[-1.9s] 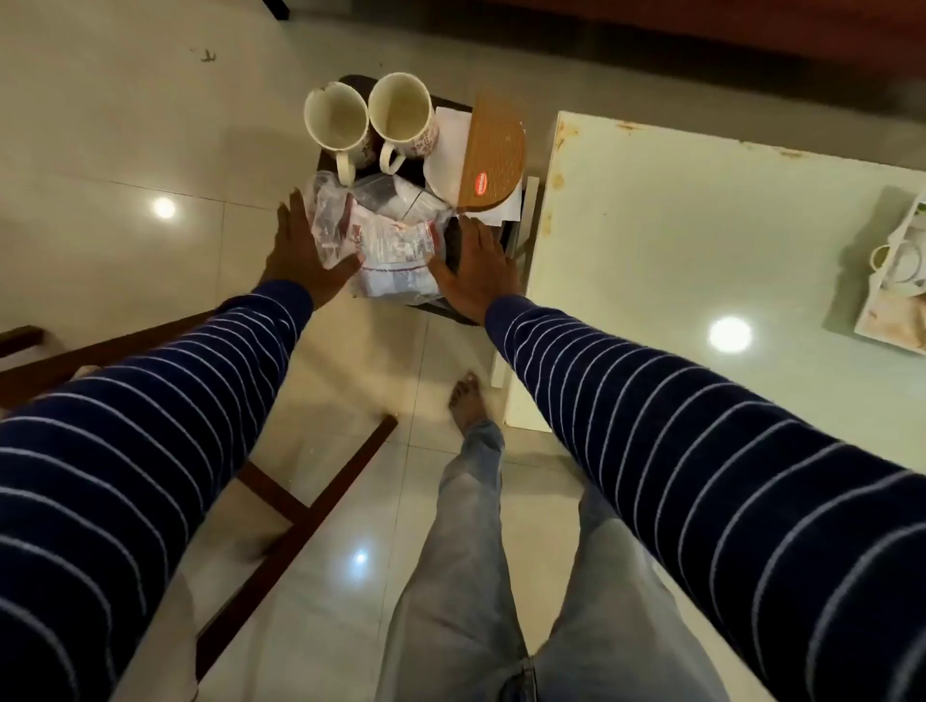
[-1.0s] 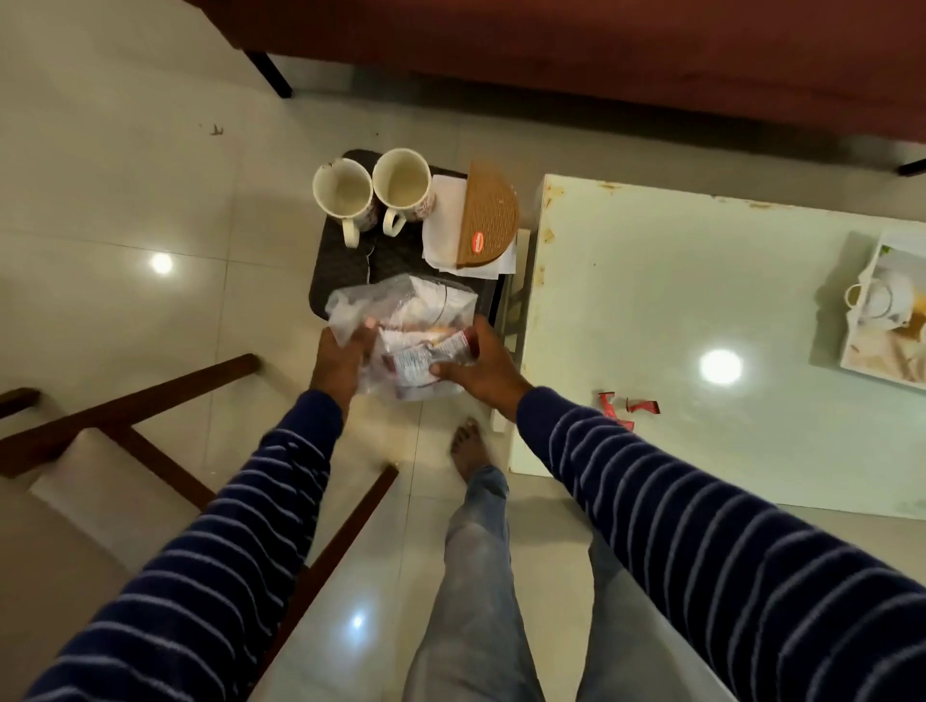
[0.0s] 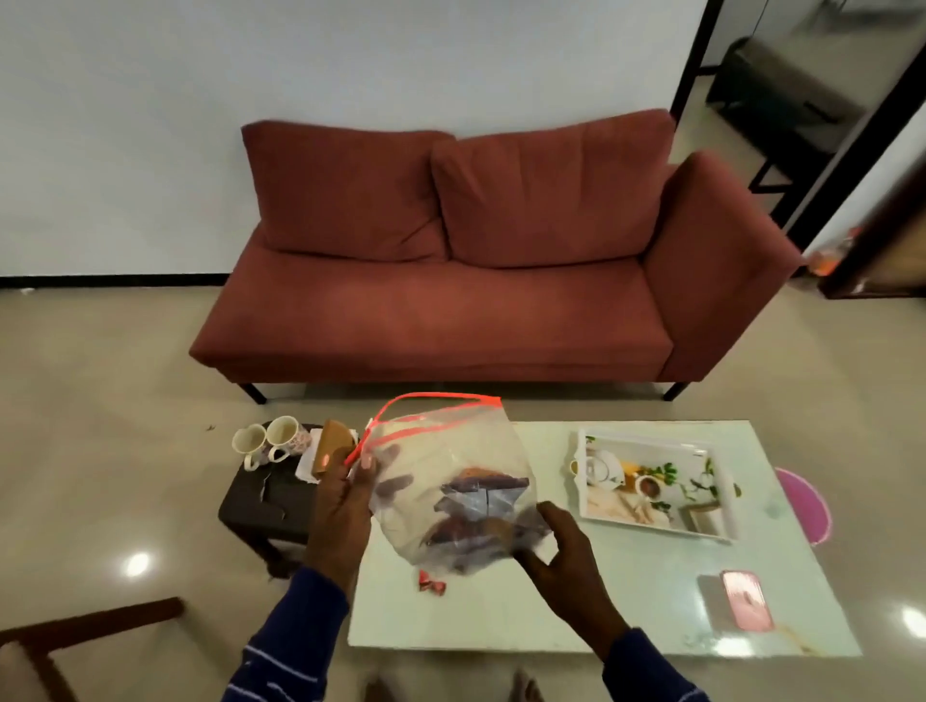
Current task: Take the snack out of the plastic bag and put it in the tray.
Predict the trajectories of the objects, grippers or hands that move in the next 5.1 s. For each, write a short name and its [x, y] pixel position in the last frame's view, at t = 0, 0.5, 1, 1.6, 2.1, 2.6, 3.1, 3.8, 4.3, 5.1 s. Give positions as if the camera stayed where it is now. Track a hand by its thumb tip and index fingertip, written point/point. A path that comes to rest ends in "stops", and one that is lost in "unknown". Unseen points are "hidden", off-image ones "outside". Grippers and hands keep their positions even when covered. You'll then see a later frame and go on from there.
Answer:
clear plastic bag with red zipper: [449, 485] [476, 506] [572, 526] [677, 540] [668, 510] [706, 487] [662, 487] [625, 424] [625, 412] [704, 496]
purple peanut snack packet: [485, 495] [526, 515] [583, 542] [699, 567] [695, 549] [691, 531] [686, 510] [654, 455] [644, 443] hidden
left hand: [375, 461]/[392, 446] [450, 472]/[461, 478] [521, 446]/[541, 438] [598, 442]/[616, 440] [644, 463]/[579, 428] [621, 429]/[624, 402] [627, 371]/[627, 365] [538, 310]/[536, 306] [551, 311]/[568, 327] [628, 355]/[561, 367]
right hand: [511, 555]/[519, 517] [600, 525]/[611, 478] [610, 414]/[587, 385] [667, 503]/[643, 493] [639, 413]/[624, 419] [682, 371]/[662, 372] [652, 373]/[633, 366] [720, 357]/[707, 363] [726, 375]/[679, 353] [653, 369]/[641, 400]

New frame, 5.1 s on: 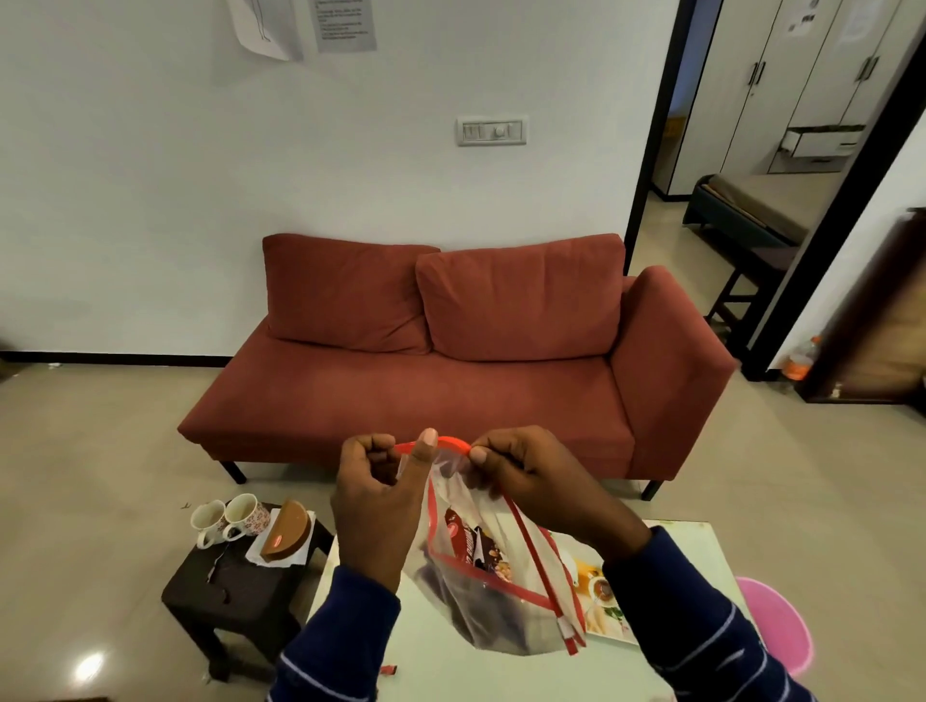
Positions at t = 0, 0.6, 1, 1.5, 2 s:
clear plastic bag with red zipper: [492, 557] [498, 555] [493, 547] [483, 582] [464, 634]
left hand: [427, 434]/[397, 444] [435, 496]/[458, 482] [453, 485]/[476, 453] [463, 536]/[471, 486] [453, 576]/[460, 523]
right hand: [470, 448]/[459, 474] [484, 443]/[477, 458] [485, 442]/[471, 437] [492, 584]/[471, 584] [454, 611]/[463, 611]

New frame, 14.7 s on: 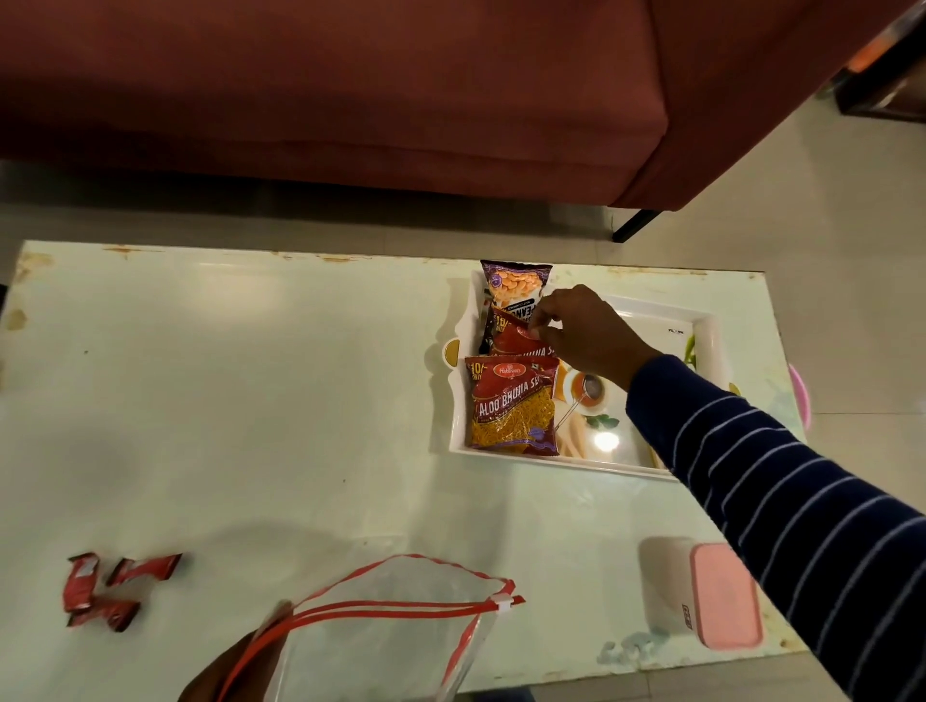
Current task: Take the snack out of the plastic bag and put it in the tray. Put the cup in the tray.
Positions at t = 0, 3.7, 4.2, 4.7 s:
clear plastic bag with red zipper: hidden outside [881, 444] [827, 387]

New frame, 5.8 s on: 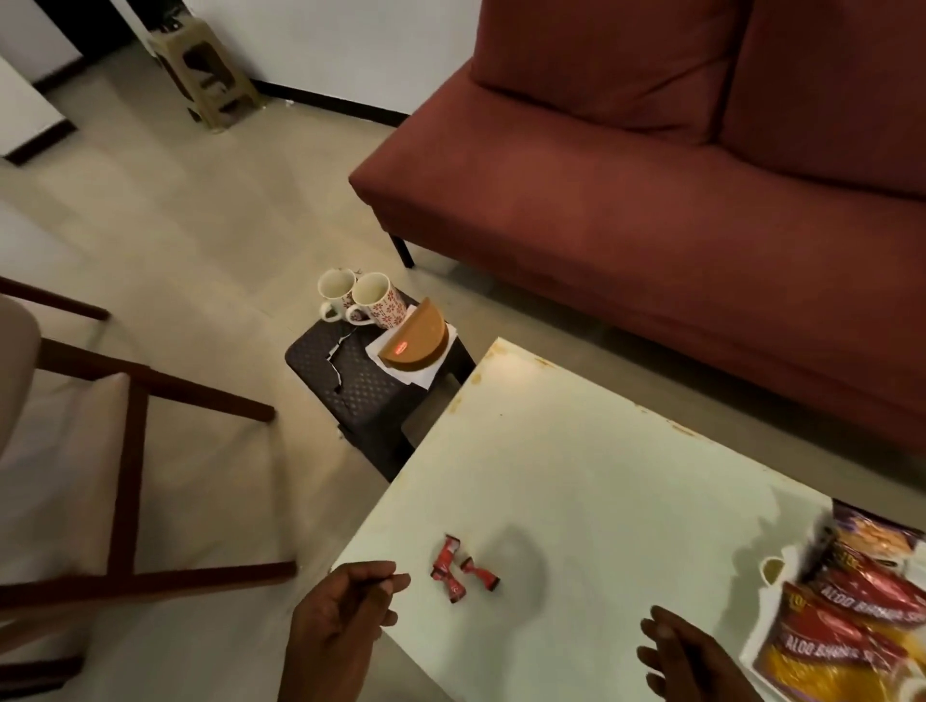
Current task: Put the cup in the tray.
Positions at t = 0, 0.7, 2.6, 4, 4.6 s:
white mug with red pattern: [378, 300] [378, 300] [666, 536] outside hidden
left hand: [380, 591]/[390, 579] [275, 375]/[280, 369] [677, 687]/outside outside [470, 534]/[475, 523]
right hand: [649, 633]/[637, 616] [356, 400]/[344, 394] [623, 549]/[708, 501] outside [594, 606]/[643, 561]

